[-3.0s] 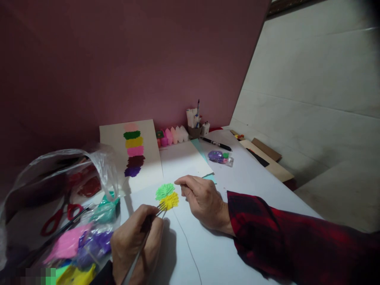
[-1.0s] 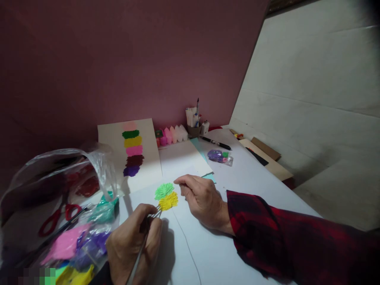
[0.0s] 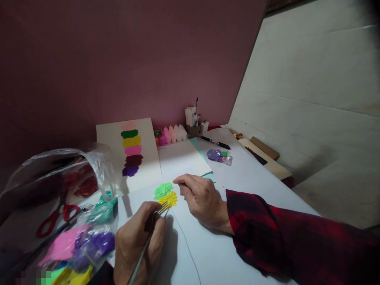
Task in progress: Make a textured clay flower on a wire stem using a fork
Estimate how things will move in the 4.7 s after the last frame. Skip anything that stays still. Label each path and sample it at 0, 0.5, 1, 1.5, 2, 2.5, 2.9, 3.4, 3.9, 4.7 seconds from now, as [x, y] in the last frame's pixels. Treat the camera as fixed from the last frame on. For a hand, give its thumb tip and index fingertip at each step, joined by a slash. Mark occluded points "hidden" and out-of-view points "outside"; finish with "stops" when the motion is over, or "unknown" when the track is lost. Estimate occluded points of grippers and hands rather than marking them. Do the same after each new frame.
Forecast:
left hand: [162, 217]/[165, 218] [163, 216]/[165, 219] [158, 217]/[160, 219] [161, 217]/[162, 217] [155, 216]/[156, 212] [158, 217]/[160, 214] [155, 219]/[157, 212] [162, 218]/[164, 212] [160, 215]/[161, 210] [155, 219]/[158, 212]

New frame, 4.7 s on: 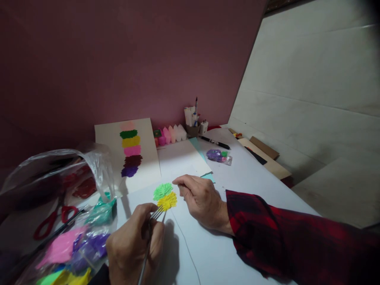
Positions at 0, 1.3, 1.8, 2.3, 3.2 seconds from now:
metal fork: [149, 241] [152, 240] [154, 242] [139, 229] [188, 254]
left hand: [154, 220]/[158, 213] [160, 220]/[162, 212] [157, 221]/[161, 213] [141, 221]/[144, 207] [196, 262]/outside
right hand: [185, 189]/[174, 186] [185, 188]/[174, 186] [186, 189]/[174, 186] [186, 178]/[178, 177] [206, 170]/[204, 171]

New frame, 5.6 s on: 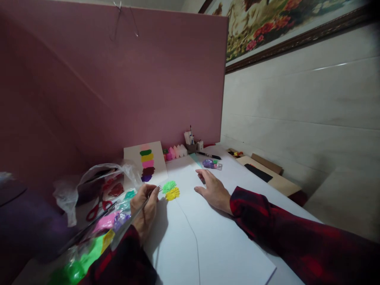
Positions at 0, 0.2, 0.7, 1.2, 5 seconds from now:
right hand: [197, 188]/[195, 173] [195, 189]/[190, 181] [183, 195]/[184, 199] stops

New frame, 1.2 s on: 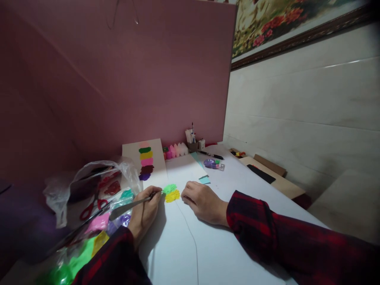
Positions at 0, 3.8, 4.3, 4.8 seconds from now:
metal fork: [137, 203] [139, 209] stops

